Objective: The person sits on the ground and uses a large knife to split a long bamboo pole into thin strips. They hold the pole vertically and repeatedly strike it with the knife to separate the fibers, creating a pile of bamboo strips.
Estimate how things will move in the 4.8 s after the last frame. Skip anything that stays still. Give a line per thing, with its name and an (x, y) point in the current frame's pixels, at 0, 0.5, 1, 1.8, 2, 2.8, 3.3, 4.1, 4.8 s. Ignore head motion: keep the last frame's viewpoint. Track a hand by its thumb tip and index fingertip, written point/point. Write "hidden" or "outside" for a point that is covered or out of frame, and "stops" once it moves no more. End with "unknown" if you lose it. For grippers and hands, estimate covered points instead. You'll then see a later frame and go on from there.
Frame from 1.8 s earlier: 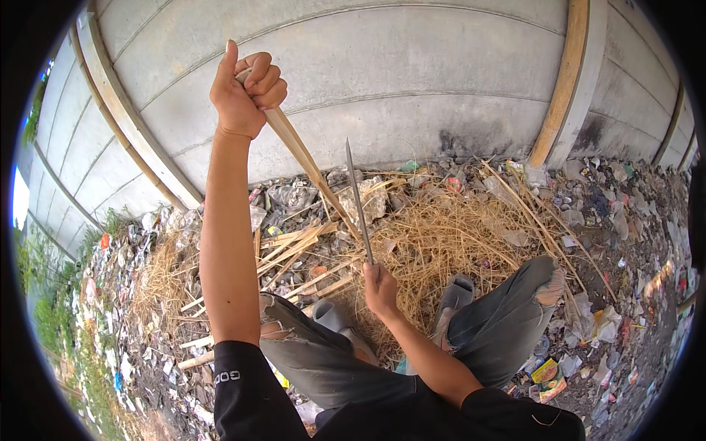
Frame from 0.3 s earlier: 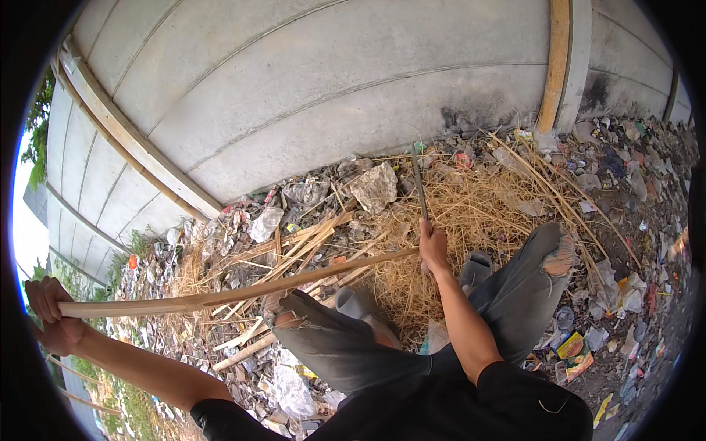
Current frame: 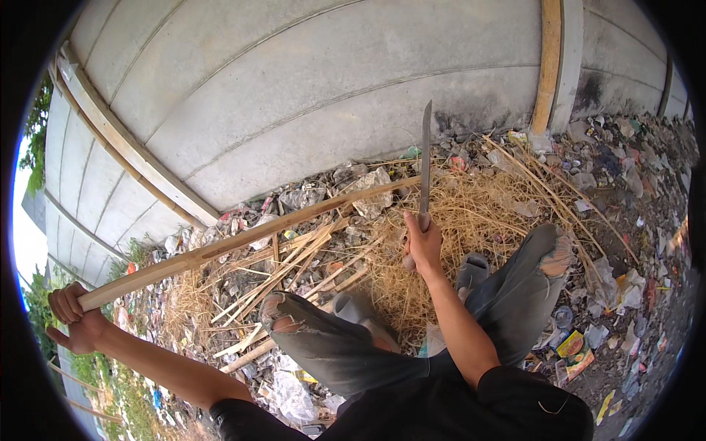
long bamboo strip: (256, 234) (295, 257) (344, 223) (288, 202) (210, 172) (239, 160) (263, 175) (281, 174) (291, 179)
large knife (machete): (425, 185) (471, 170) (495, 133) (517, 110) (502, 112) (432, 155) (420, 175) (365, 242) (373, 269)
left hand: (50, 329)/(63, 322) (98, 374)/(106, 362) (287, 239)/(252, 216) (291, 199)/(290, 202) (202, 167)/(221, 168) (224, 146)/(241, 150) (250, 158)/(265, 164) (250, 131)/(270, 140) (274, 137)/(288, 150)
right hand: (410, 215)/(413, 230) (439, 175)/(444, 179) (432, 146)/(442, 159) (465, 139)/(476, 152) (453, 160)/(464, 175) (418, 205)/(426, 214) (411, 215)/(416, 223) (378, 279)/(388, 286) (391, 284)/(392, 309)

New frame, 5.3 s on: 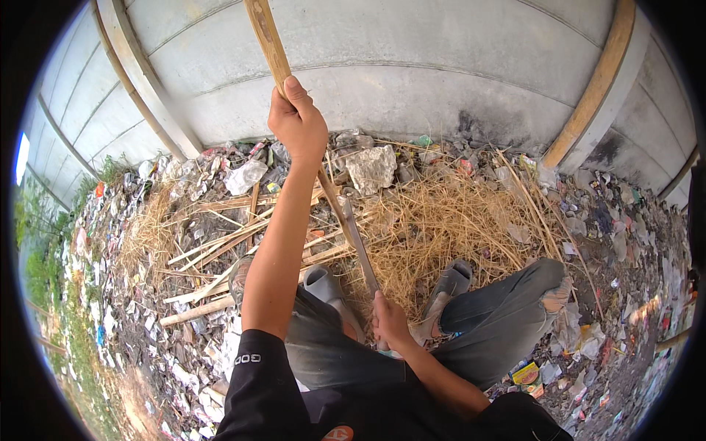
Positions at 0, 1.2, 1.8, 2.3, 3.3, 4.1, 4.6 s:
long bamboo strip: (307, 135) (279, 142) (230, 138) (182, 150) (335, 124) (331, 128) (294, 132)
large knife (machete): (367, 270) (413, 183) (362, 234) (411, 230) (379, 257) (490, 121) (391, 186)
left hand: (292, 77)/(305, 99) (255, 91)/(274, 110) (150, 81)/(181, 95) (50, 111)/(84, 90) (333, 58)/(329, 88) (331, 63)/(329, 85) (286, 73)/(289, 100)
right hand: (379, 287)/(376, 310) (414, 233)/(400, 256) (371, 274)/(374, 288) (404, 258)/(400, 276) (376, 279)/(379, 291) (490, 168)/(451, 189) (400, 236)/(388, 264)

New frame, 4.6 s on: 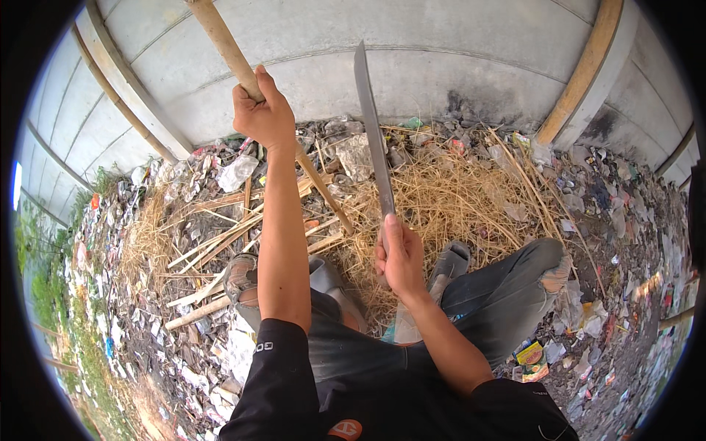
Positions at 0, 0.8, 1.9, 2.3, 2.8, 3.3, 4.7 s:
long bamboo strip: (276, 123) (272, 131) (294, 83) (278, 86) (277, 76) (292, 61) (288, 62)
large knife (machete): (381, 171) (393, 166) (388, 188) (366, 189) (363, 179) (350, 170) (357, 165)
left hand: (263, 64)/(268, 91) (250, 79)/(259, 101) (234, 47)/(261, 62) (230, 46)/(252, 65) (236, 35)/(260, 51) (259, 3)/(271, 26) (249, 29)/(270, 28)
right hand: (393, 222)/(383, 250) (382, 240)/(376, 255) (386, 203)/(385, 223) (367, 206)/(369, 226) (364, 194)/(368, 213) (357, 196)/(360, 207) (368, 184)/(371, 209)

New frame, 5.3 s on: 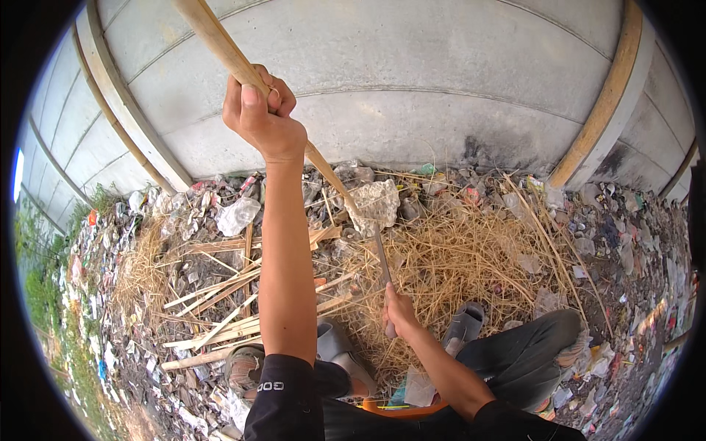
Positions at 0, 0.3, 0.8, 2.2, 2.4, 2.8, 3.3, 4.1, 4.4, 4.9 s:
long bamboo strip: (296, 135) (284, 130) (277, 136) (268, 140) (250, 155) (229, 203) (209, 316) (332, 231) (369, 226) (368, 211)
large knife (machete): (385, 267) (491, 138) (381, 188) (397, 184) (416, 209) (514, 264) (507, 303) (460, 299) (593, 284) (557, 233)
left hand: (233, 71)/(266, 71) (219, 83)/(253, 76) (196, 94)/(229, 82) (184, 106)/(223, 108) (168, 141)/(216, 134) (143, 190)/(201, 196) (53, 300)/(123, 297) (258, 165)/(318, 196) (299, 123)/(353, 151) (332, 128)/(365, 171)
right hand: (388, 280)/(385, 299) (433, 222)/(404, 234) (383, 241)/(379, 257) (393, 236)/(388, 256) (407, 247)/(398, 266) (486, 293)/(476, 309) (486, 329)/(482, 337) (465, 334)/(457, 349) (520, 358)/(481, 368) (545, 301)/(508, 327)

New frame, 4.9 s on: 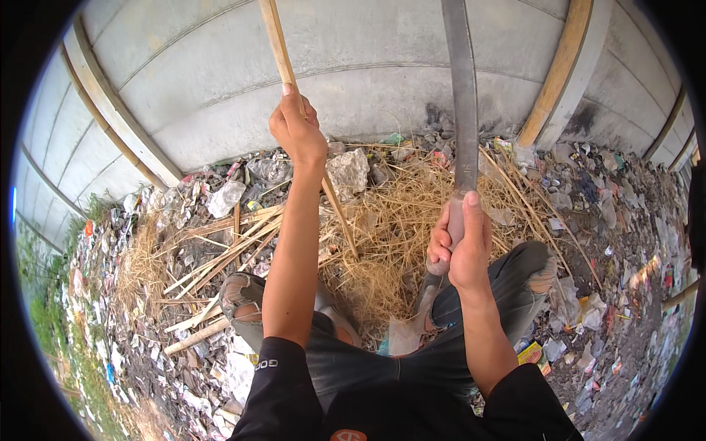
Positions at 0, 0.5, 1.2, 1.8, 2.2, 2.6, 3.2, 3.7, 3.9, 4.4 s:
long bamboo strip: (309, 141) (262, 139) (308, 126) (308, 126) (322, 134) (292, 144) (302, 146) (287, 147) (298, 144) (308, 141)
large knife (machete): (467, 138) (355, 247) (418, 217) (435, 215) (551, 230) (644, 198) (627, 233) (486, 151) (558, 214) (607, 192)
left hand: (278, 86)/(305, 115) (191, 49)/(232, 63) (254, 22)/(293, 37) (254, 33)/(294, 36) (273, 30)/(309, 41) (224, 54)/(267, 52) (232, 50)/(276, 50) (210, 60)/(254, 55) (220, 52)/(268, 48) (236, 46)/(283, 42)
right hand: (470, 198)/(444, 230) (388, 281)/(386, 310) (442, 253)/(419, 286) (452, 254)/(429, 283) (499, 299)/(446, 285) (602, 248)/(539, 230) (570, 280)/(499, 247) (493, 211)/(460, 237) (499, 256)/(453, 251) (548, 233)/(480, 236)

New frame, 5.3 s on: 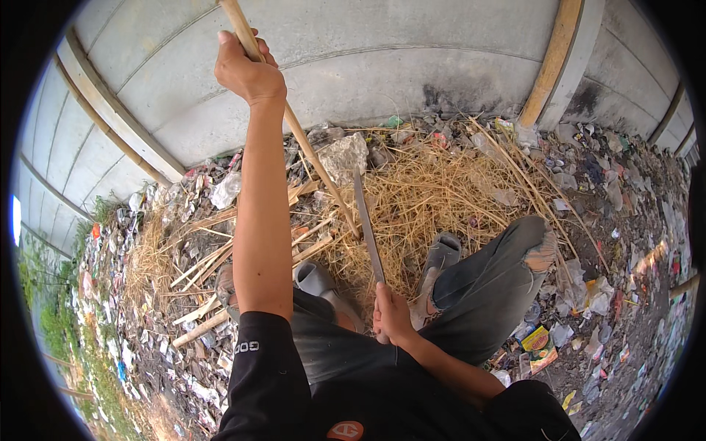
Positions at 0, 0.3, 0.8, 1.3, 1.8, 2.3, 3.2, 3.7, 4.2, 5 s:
long bamboo strip: (291, 121) (290, 123) (276, 128) (269, 130) (269, 131) (281, 131) (284, 124) (255, 161) (203, 232) (184, 241)
large knife (machete): (372, 251) (529, 127) (452, 132) (415, 164) (405, 173) (385, 219) (368, 276) (385, 251) (395, 196) (433, 186)
left hand: (214, 36)/(256, 30) (223, 38)/(263, 36) (197, 53)/(236, 47) (188, 61)/(227, 53) (191, 64)/(228, 56) (207, 54)/(242, 51) (223, 41)/(251, 46) (240, 149)/(259, 144) (133, 234)/(176, 242) (84, 380)/(98, 366)
right hand: (381, 276)/(380, 302) (453, 202)/(426, 225) (451, 186)/(424, 212) (413, 208)/(399, 236) (410, 213)/(397, 241) (389, 252)/(385, 276) (368, 283)/(370, 297) (384, 275)/(381, 295) (396, 249)/(402, 262) (422, 199)/(429, 213)

